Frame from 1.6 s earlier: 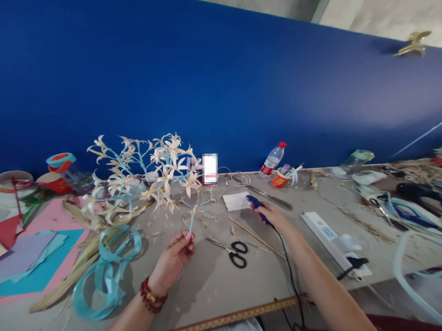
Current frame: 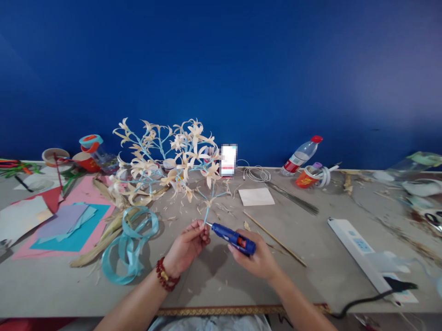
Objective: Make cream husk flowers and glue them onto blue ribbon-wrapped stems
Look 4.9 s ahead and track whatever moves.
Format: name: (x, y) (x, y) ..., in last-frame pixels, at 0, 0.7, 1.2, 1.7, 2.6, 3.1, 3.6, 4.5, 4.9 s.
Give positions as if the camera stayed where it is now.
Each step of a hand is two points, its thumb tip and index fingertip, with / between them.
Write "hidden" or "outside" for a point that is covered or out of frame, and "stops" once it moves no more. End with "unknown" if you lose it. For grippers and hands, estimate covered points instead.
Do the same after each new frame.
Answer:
cream husk flower on blue-wrapped wire stem: (208, 211) (208, 211) (208, 211) (208, 210) (207, 211) (206, 211) (219, 222) (141, 266) (149, 251)
blue hot glue gun: (234, 239) (233, 238) (234, 237) (234, 236) (232, 239) (242, 227) (262, 208) stops
long light blue ribbon: (129, 245) (129, 245) (129, 245) (129, 245) (129, 245) (129, 245) (129, 245) (122, 247) (121, 251)
left hand: (205, 226)/(204, 228) (205, 227)/(204, 228) (205, 227)/(204, 229) (205, 227)/(204, 229) (204, 226)/(203, 228) (204, 227)/(203, 229) (213, 237)/(211, 241) (146, 283)/(148, 290) (154, 266)/(156, 276)
right hand: (232, 246)/(240, 252) (231, 243)/(238, 251) (231, 244)/(238, 251) (232, 243)/(236, 250) (230, 246)/(236, 253) (240, 234)/(243, 234) (263, 216)/(267, 208) (139, 212)/(131, 207) (172, 228)/(172, 217)

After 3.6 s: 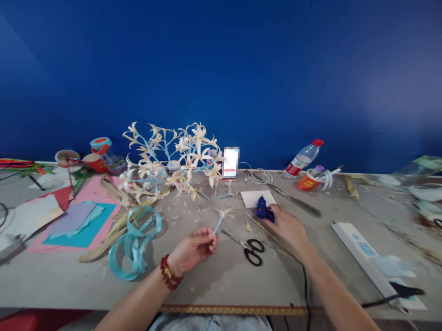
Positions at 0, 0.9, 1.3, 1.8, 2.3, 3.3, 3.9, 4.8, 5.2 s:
cream husk flower on blue-wrapped wire stem: (220, 221) (147, 258) (154, 245) (211, 218) (217, 217) (217, 218) (219, 220) (218, 221) (216, 218)
long light blue ribbon: (135, 242) (127, 244) (126, 246) (147, 248) (153, 248) (151, 247) (150, 248) stops
left hand: (214, 235)/(212, 239) (152, 273)/(154, 281) (159, 258)/(160, 268) (208, 235)/(208, 239) (215, 235)/(215, 235) (215, 236)/(214, 237) (215, 237)/(215, 239) (215, 239)/(215, 240) (213, 234)/(213, 238)
right hand: (264, 217)/(268, 209) (144, 211)/(136, 206) (175, 226)/(175, 215) (227, 237)/(228, 238) (224, 235)/(226, 235) (218, 233)/(221, 233) (218, 233)/(221, 230) (217, 237)/(220, 226) (227, 238)/(225, 238)

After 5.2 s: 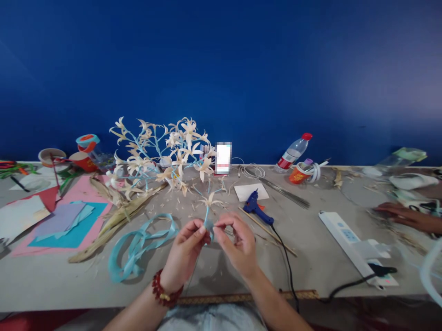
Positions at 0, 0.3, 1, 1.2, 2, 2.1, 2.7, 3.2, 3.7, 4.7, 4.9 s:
cream husk flower on blue-wrapped wire stem: (208, 211) (190, 201) (191, 202) (194, 202) (209, 215) (207, 215) (209, 214) (212, 216) (216, 218) (222, 218) (218, 215)
long light blue ribbon: (138, 245) (143, 240) (150, 242) (150, 241) (141, 245) stops
left hand: (204, 226)/(205, 230) (189, 219)/(189, 219) (191, 222)/(190, 222) (193, 222)/(192, 221) (203, 232)/(204, 231) (203, 231)/(204, 231) (204, 230)/(205, 231) (205, 233)/(206, 235) (209, 234)/(208, 238) (209, 235)/(215, 235) (211, 233)/(213, 234)
right hand: (218, 229)/(216, 230) (231, 281)/(232, 281) (244, 300)/(257, 290) (244, 299)/(258, 288) (208, 231)/(208, 233) (209, 230)/(208, 233) (210, 229)/(208, 232) (210, 229)/(209, 232) (212, 232)/(212, 235) (216, 229)/(216, 232) (216, 231)/(215, 229)

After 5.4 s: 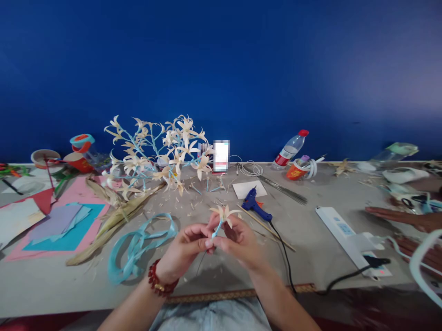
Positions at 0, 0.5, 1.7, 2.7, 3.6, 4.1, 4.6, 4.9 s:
cream husk flower on blue-wrapped wire stem: (221, 222) (222, 221) (218, 216) (216, 217) (211, 217) stops
left hand: (213, 242)/(212, 241) (213, 239)/(210, 238) (208, 228)/(209, 224) (212, 232)/(211, 233) (211, 231)/(209, 232) (210, 231)/(210, 230) (208, 233)/(214, 232) (210, 234)/(215, 231)
right hand: (213, 240)/(212, 232) (213, 238)/(214, 234) (218, 222)/(219, 224) (216, 226)/(218, 229) (216, 231)/(217, 236) (215, 230)/(216, 230) stops

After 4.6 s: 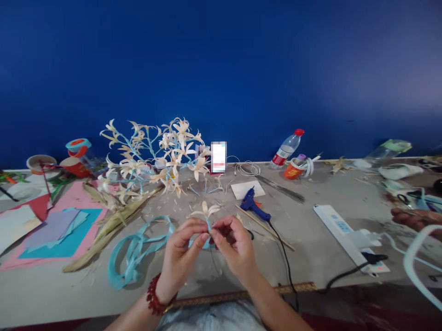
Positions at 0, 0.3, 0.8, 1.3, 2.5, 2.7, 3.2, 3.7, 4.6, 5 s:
cream husk flower on blue-wrapped wire stem: (207, 220) (208, 222) (209, 222) (204, 225) (204, 220) (202, 222) (198, 223) (200, 219) stops
left hand: (206, 234)/(211, 233) (207, 236)/(213, 233) (208, 236)/(212, 230) (204, 236)/(207, 233) (205, 236)/(204, 231) (203, 239)/(201, 235) (201, 237)/(199, 237) (203, 231)/(199, 230) (204, 229)/(202, 231) (205, 228)/(205, 227)
right hand: (212, 230)/(213, 231) (212, 231)/(213, 230) (213, 232)/(214, 229) (211, 234)/(213, 230) (209, 235)/(211, 247) (206, 237)/(210, 250) (205, 239)/(206, 250) (203, 239)/(206, 244) (207, 233)/(207, 241) (210, 231)/(209, 240)

